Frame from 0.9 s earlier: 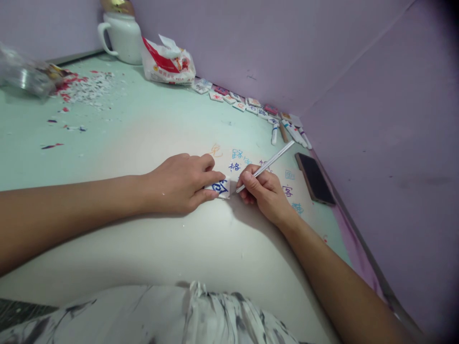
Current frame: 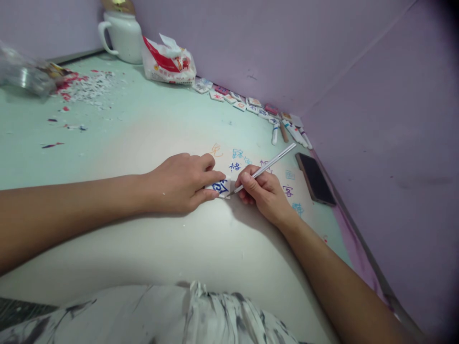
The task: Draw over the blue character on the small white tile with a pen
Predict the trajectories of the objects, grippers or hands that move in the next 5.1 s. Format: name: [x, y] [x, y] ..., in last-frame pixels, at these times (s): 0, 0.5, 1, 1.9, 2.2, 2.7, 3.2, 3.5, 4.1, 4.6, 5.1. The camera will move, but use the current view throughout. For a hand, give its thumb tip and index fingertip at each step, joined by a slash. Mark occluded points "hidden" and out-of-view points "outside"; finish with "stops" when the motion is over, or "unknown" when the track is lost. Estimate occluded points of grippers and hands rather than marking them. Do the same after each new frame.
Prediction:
right hand: [239, 171]/[238, 189] [241, 170]/[239, 188] [235, 175]/[236, 193] [235, 176]/[237, 192] [234, 177]/[236, 193] [234, 178]/[237, 193] [234, 178]/[237, 194] [234, 178]/[237, 194] [233, 178]/[237, 195] [233, 179]/[238, 194] [237, 175]/[236, 190]

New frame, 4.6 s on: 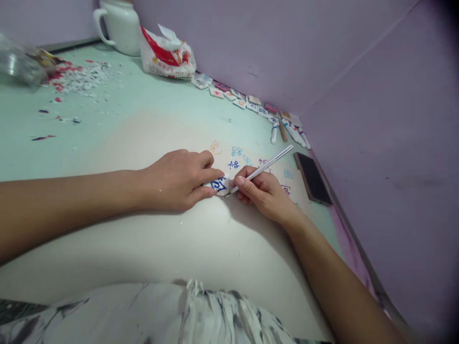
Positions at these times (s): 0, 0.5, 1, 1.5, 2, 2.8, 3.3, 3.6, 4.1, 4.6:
right hand: [231, 176]/[236, 192] [236, 172]/[235, 188] [244, 164]/[239, 184] [239, 168]/[234, 186] [239, 167]/[238, 186] [241, 167]/[242, 187] [241, 167]/[241, 188] [242, 166]/[239, 185] [233, 172]/[235, 188] [235, 169]/[235, 188]

